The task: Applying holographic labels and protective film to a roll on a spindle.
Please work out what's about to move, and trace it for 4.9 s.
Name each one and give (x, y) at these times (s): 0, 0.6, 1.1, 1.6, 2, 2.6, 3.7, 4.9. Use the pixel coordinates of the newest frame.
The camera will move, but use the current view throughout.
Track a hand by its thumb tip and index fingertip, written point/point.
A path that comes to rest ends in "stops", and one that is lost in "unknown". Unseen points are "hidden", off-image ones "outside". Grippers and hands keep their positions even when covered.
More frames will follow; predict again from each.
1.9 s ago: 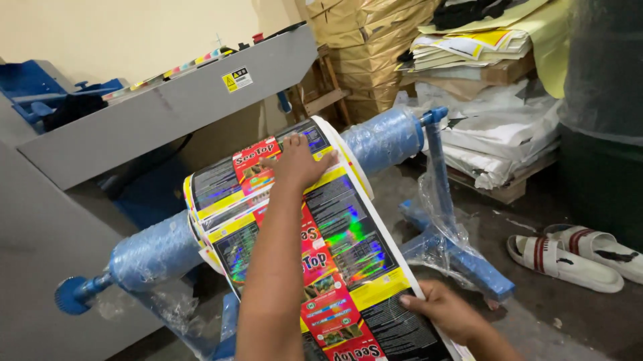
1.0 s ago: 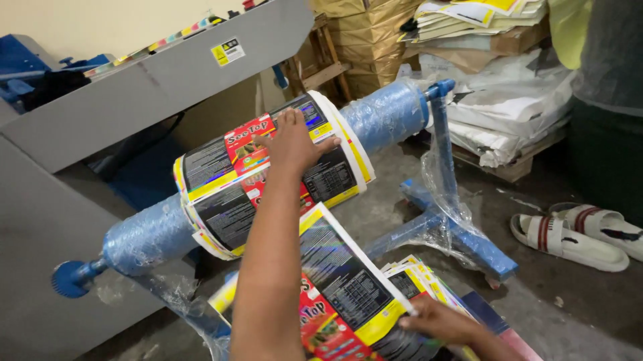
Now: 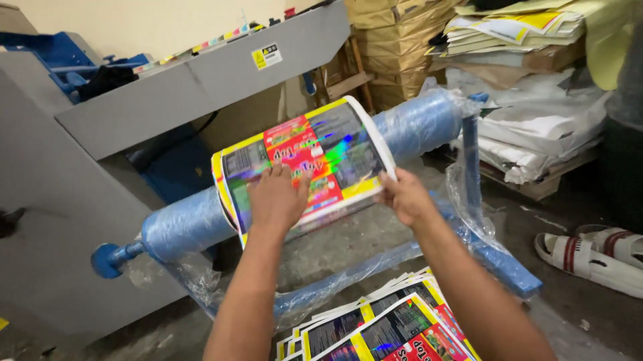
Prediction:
roll of holographic labels on blue spindle: (301, 170) (293, 178) (295, 176) (293, 180) (301, 177) (298, 184) (299, 173) (292, 175)
holographic SeeTop label sheet: (301, 160) (326, 251) (339, 294) (350, 316) (352, 301) (357, 348) (382, 348) hidden
holographic SeeTop label sheet: hidden hidden hidden hidden hidden hidden (301, 176) (347, 301)
left hand: (309, 177)/(281, 162) (289, 152)/(269, 142) (290, 158)/(271, 149) (346, 146)/(318, 134) (372, 159)/(330, 124) (366, 159)/(325, 125) (293, 170)/(268, 152) (301, 153)/(279, 145)
right hand: (387, 174)/(376, 173) (441, 319)/(423, 299) (419, 282)/(405, 274) (427, 304)/(413, 297) (422, 300)/(411, 295) (423, 331)/(418, 326) (388, 201)/(383, 198) (441, 261)/(426, 259)

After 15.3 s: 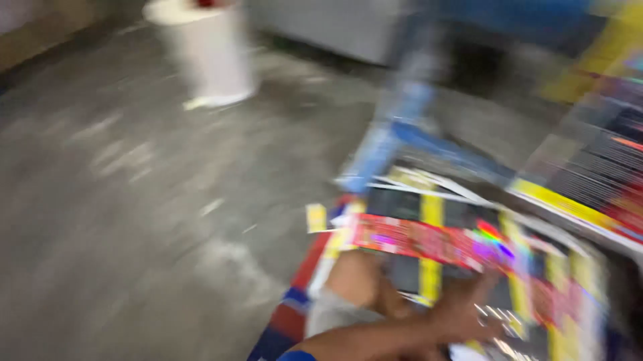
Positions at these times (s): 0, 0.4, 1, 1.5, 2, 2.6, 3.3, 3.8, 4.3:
holographic SeeTop label sheet: (432, 244) (514, 302) (514, 302) (514, 302) (514, 302) (514, 302) hidden hidden hidden
holographic SeeTop label sheet: (598, 160) (625, 142) (541, 177) (517, 245) (516, 262) (524, 230) (475, 288) (493, 298) (493, 298)
left hand: (502, 327)/(482, 269) (546, 271)/(545, 258) (469, 343)/(472, 330) outside outside outside outside outside outside
right hand: outside (616, 355)/(608, 342) outside outside/(636, 311) (639, 349)/(619, 324) (585, 295)/(570, 281) (516, 252)/(513, 243) outside (636, 292)/(617, 287)

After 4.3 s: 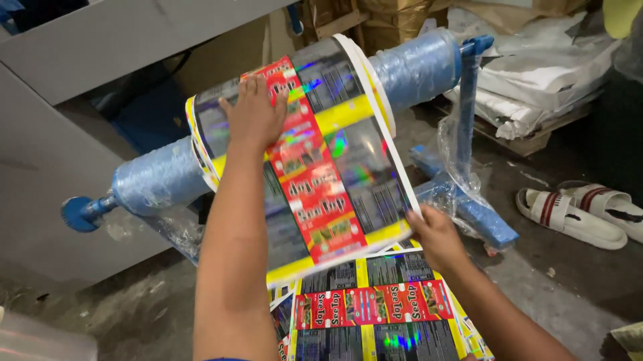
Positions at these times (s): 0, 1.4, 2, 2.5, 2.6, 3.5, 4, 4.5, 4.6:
roll of holographic labels on blue spindle: (288, 115) (282, 112) (288, 106) (282, 111) (281, 110) (275, 110) (267, 112) (273, 99) (273, 97)
holographic SeeTop label sheet: (301, 160) (342, 238) (346, 243) (357, 307) (355, 313) (322, 337) hidden hidden hidden
holographic SeeTop label sheet: hidden hidden hidden (298, 139) (294, 137) (283, 142) (310, 212) (324, 237) (323, 234)
left hand: (283, 93)/(257, 74) (364, 88)/(317, 51) (367, 92)/(320, 55) (284, 73)/(255, 70) (265, 78)/(238, 68) (272, 91)/(244, 76) (284, 82)/(253, 64) (284, 77)/(257, 66) (288, 72)/(260, 68)
right hand: (411, 214)/(407, 218) (418, 234)/(406, 235) (417, 237)/(407, 238) (376, 259)/(368, 251) (356, 265)/(348, 257) (389, 174)/(385, 171) (400, 209)/(386, 201) (433, 196)/(414, 189) (437, 201)/(418, 192)

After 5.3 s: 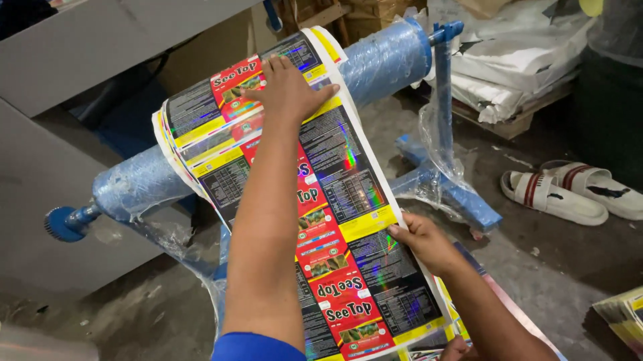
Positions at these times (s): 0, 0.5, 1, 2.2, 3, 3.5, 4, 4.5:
holographic SeeTop label sheet: (320, 241) (308, 239) (336, 303) (326, 319) hidden hidden hidden hidden
holographic SeeTop label sheet: hidden hidden (281, 149) (278, 153) (291, 211) (298, 238) (319, 253) (324, 246)
left hand: (336, 90)/(281, 58) (336, 93)/(280, 57) (237, 86)/(207, 76) (244, 87)/(219, 74) (244, 86)/(234, 97) (250, 94)/(231, 100) (302, 99)/(266, 75) (337, 96)/(288, 60)
right hand: (390, 228)/(379, 226) (376, 255)/(368, 252) (333, 250)/(325, 241) (388, 224)/(384, 226) (405, 206)/(394, 200) (427, 238)/(411, 235) (412, 259)/(400, 255) (402, 258)/(395, 258)

